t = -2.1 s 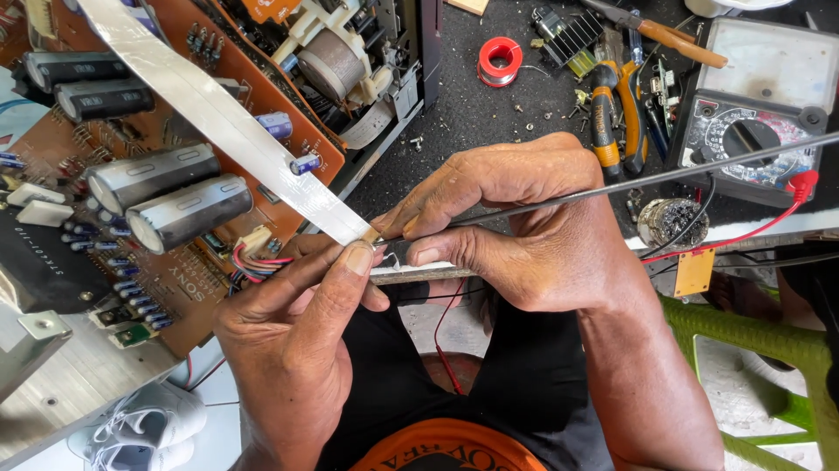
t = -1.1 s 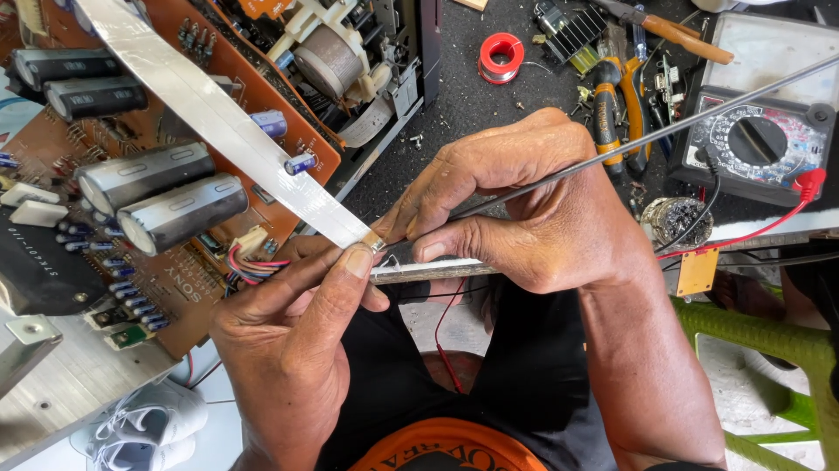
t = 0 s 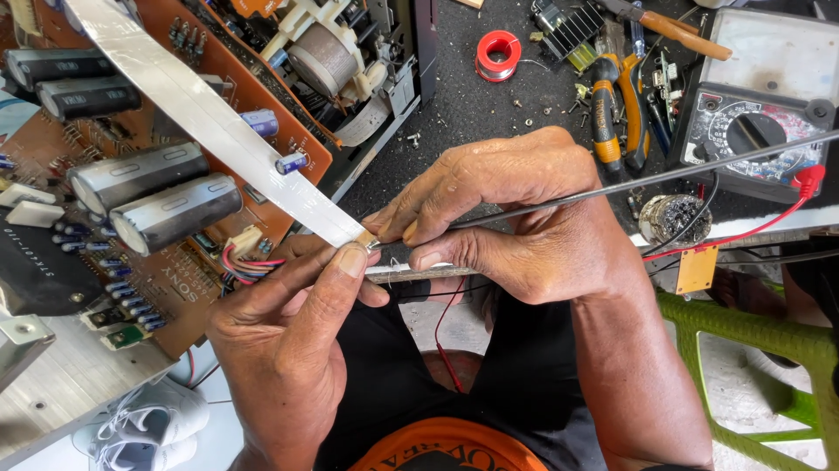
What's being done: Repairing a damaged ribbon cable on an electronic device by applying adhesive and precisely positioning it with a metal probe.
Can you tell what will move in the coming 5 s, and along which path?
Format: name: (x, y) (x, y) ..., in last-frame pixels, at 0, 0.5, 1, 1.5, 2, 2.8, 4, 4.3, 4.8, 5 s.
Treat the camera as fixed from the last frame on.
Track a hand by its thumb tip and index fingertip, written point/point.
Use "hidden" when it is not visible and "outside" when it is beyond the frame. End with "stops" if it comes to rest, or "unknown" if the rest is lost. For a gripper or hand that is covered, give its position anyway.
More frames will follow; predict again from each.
white flat ribbon cable: (211, 119) (207, 116) (200, 107) (203, 107) (205, 106) (200, 100) (136, 134) (136, 134) (139, 146) (122, 142)
long screwdriver with clear handle: (682, 173) (677, 313) (636, 308) (601, 304) (601, 299) (538, 330) (460, 267) stops
left hand: (354, 259)/(357, 241) (350, 261)/(356, 245) (347, 258)/(370, 249) (347, 255)/(371, 247) (348, 253)/(379, 271) (347, 268)/(354, 228) (338, 378)/(345, 361) (307, 372)/(300, 361) (223, 326)/(192, 294) (202, 330)/(203, 294)
right hand: (411, 257)/(423, 248) (433, 228)/(403, 236) (367, 249)/(369, 265) (375, 252)/(366, 256) (377, 255)/(373, 253) (455, 166)/(445, 164) (479, 161)/(460, 149) (482, 153)/(465, 144) stops

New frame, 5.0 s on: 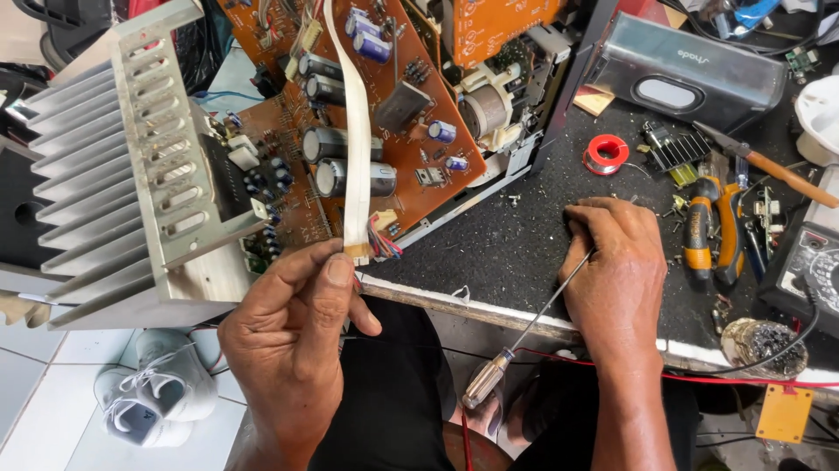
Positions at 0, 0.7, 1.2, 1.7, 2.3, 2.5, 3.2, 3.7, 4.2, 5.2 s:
white flat ribbon cable: (357, 118) (366, 130) (368, 138) stops
long screwdriver with clear handle: (536, 318) (535, 317) (678, 356) (593, 355) (561, 374) (567, 368) (564, 380) (579, 365) (563, 366) (549, 365)
left hand: (341, 267)/(346, 244) (362, 280)/(372, 263) (364, 282)/(375, 259) (365, 284)/(377, 261) (362, 286)/(377, 263) (364, 286)/(375, 260) (363, 286)/(376, 263) (362, 284)/(376, 263) stops
right hand: (581, 222)/(568, 212) (574, 222)/(560, 213) (609, 216)/(611, 177) (494, 321)/(501, 302) (398, 317)/(428, 303) (402, 307)/(432, 299) (412, 298)/(441, 298) (418, 286)/(443, 295) (414, 294)/(438, 301) (413, 294)/(438, 301)

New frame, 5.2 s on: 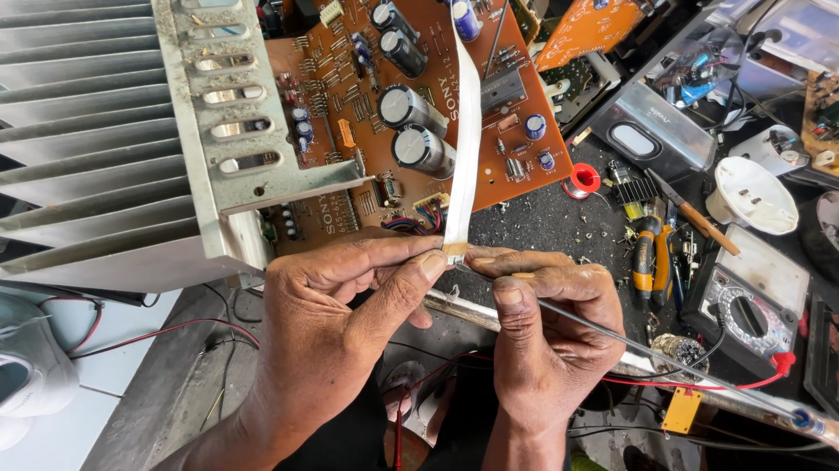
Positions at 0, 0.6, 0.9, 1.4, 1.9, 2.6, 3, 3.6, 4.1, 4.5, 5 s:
long screwdriver with clear handle: (675, 365) (675, 366) (673, 365) (670, 364) (665, 363) (643, 365) (638, 366) (636, 365) (636, 361) stops
right hand: (510, 285)/(525, 295) (508, 285)/(525, 294) (506, 286)/(522, 295) (508, 283)/(522, 293) (508, 281)/(527, 289) (516, 283)/(524, 295) (519, 284)/(526, 296) (520, 285)/(531, 296) (517, 279)/(526, 293) (521, 283)/(529, 294) (528, 290)/(538, 293)

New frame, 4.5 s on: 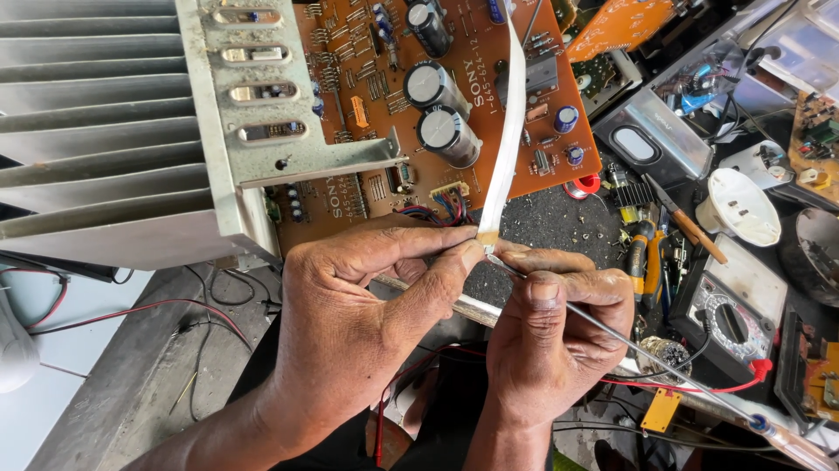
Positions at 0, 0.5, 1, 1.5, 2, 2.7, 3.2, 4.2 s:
long screwdriver with clear handle: (662, 366) (669, 366) (581, 432) (584, 433) (616, 404) (616, 407) (618, 407) (610, 186)
right hand: (546, 281)/(549, 293) (553, 289)/(559, 293) (508, 292)/(499, 259) (510, 289)/(497, 261) (546, 303)/(570, 294) (515, 308)/(519, 297) (525, 316)/(527, 300) (550, 289)/(540, 278)

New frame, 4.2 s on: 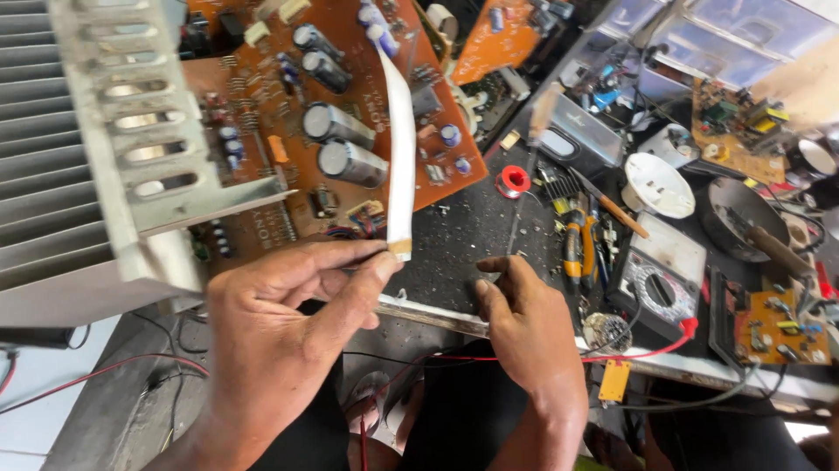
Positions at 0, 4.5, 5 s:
long screwdriver with clear handle: (523, 186) (498, 227) (498, 227)
left hand: (394, 264)/(394, 246) outside outside

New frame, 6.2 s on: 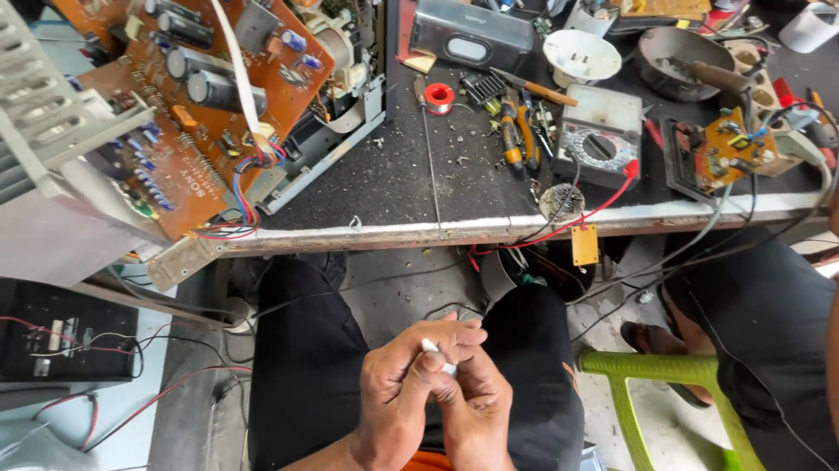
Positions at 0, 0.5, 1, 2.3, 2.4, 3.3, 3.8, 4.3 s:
white flat ribbon cable: (231, 39) (231, 39) (231, 39) (223, 64) (224, 69) (224, 66) (230, 68) (233, 70)
small white glue bottle: (447, 366) (465, 351) (460, 323) (364, 248) (355, 240) (354, 166) (345, 154) (337, 148)
white conical glue cap: (430, 347) (411, 267) (467, 171) (423, 164) (423, 164) hidden hidden hidden
left hand: (432, 349)/(466, 353) (417, 270)/(437, 249) (469, 180)/(469, 162) (230, 154)/(240, 151) (230, 155)/(236, 152) (239, 144)/(237, 158) (242, 140)/(245, 155) (245, 140)/(247, 155)
right hand: (544, 320)/(542, 313) (456, 363)/(460, 341) (448, 332)/(451, 315) (354, 262)/(350, 235) (348, 254)/(343, 225) (343, 171)/(357, 150) (331, 161)/(341, 135) (322, 151)/(326, 129)

